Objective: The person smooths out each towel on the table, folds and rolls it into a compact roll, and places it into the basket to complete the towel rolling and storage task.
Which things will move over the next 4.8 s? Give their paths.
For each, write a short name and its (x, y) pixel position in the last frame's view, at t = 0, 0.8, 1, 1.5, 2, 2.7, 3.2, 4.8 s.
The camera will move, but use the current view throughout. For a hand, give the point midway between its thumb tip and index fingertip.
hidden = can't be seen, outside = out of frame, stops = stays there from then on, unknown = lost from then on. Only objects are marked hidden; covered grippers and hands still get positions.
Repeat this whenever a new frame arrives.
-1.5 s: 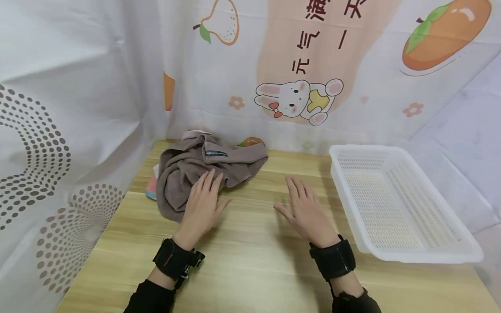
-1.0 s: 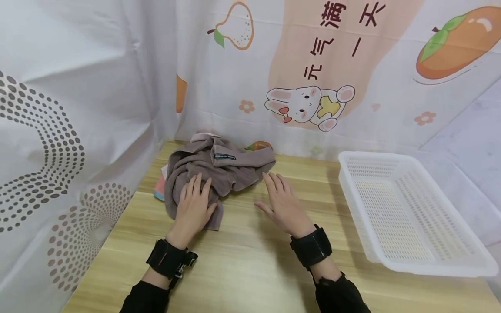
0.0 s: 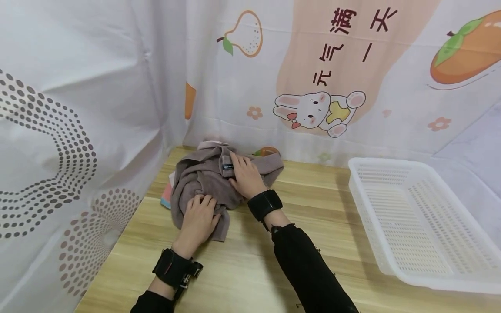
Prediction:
brown towel: (217, 183) (227, 185) (233, 187) (228, 192) (240, 195) (250, 198) (282, 220) (275, 286)
left hand: (222, 210) (225, 172) (225, 169) (214, 177) (188, 180) (171, 185) (169, 192) (99, 197)
right hand: (235, 166) (250, 176) (255, 180) (269, 183) (314, 182) (361, 182) (424, 190) unknown

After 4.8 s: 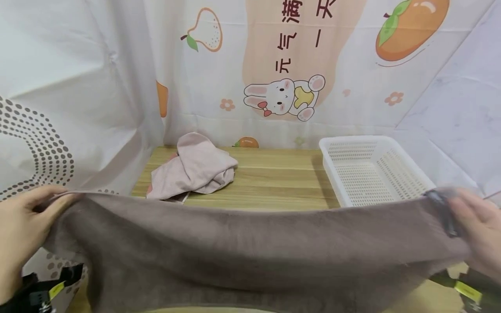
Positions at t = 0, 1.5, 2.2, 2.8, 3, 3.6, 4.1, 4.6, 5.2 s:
brown towel: (250, 256) (240, 240) (242, 247) stops
left hand: (76, 193) (130, 239) (224, 230) (275, 259) (272, 260) (266, 268) (270, 265) (272, 261) (275, 261)

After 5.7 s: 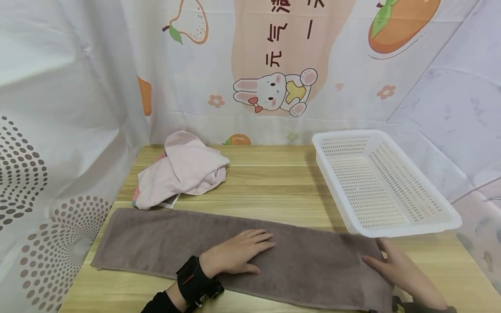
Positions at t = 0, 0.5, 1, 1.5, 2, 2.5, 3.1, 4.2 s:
brown towel: (239, 256) (254, 259) (272, 259) (293, 255) (288, 253) (277, 239) (258, 242) (255, 237)
left hand: (272, 261) (243, 254) (253, 254) (270, 250) (293, 249) unknown
right hand: (372, 249) (412, 265) (415, 233) (389, 206) (335, 191) (301, 183) (260, 194) (207, 230)

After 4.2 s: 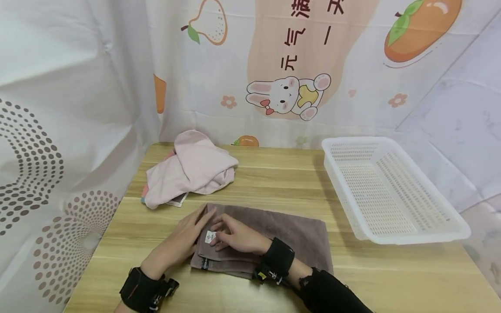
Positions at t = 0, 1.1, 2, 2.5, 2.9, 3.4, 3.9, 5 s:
left hand: (210, 228) (217, 247) (251, 285) (275, 285) (254, 196) (252, 187) (250, 194) (250, 192)
right hand: (218, 230) (265, 245) (273, 228) (277, 205) (284, 183) (284, 190) (286, 190) (289, 198)

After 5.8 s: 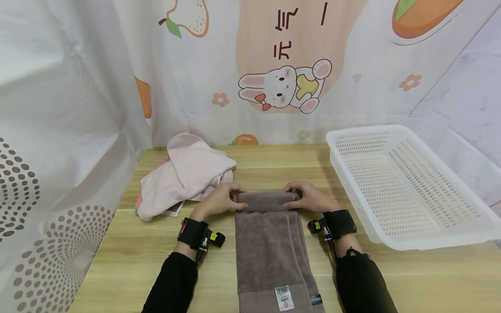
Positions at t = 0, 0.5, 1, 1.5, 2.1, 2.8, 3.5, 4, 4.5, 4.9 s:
brown towel: (272, 250) (270, 243) (269, 241) (270, 241) (269, 243) (268, 225) (266, 219) (266, 221) (266, 221) (267, 210)

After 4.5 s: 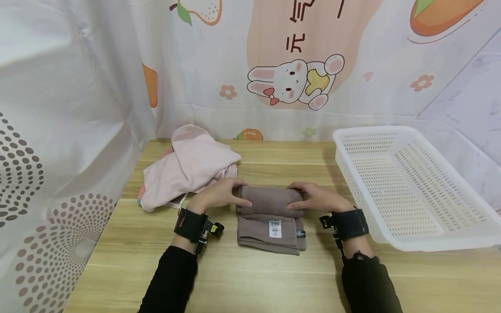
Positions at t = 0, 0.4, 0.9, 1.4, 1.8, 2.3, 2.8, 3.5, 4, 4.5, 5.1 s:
brown towel: (271, 217) (272, 207) (270, 193) (269, 197) (269, 199) (269, 199) (268, 199) (267, 196) (272, 192) (336, 172) (415, 174)
left hand: (256, 198) (257, 191) (251, 190) (255, 199) (264, 201) (264, 200) (264, 199) (264, 198) (270, 195) (331, 177) (404, 177)
right hand: (291, 200) (295, 200) (292, 201) (284, 205) (279, 202) (280, 203) (277, 206) (279, 203) (286, 199) (354, 183) (428, 187)

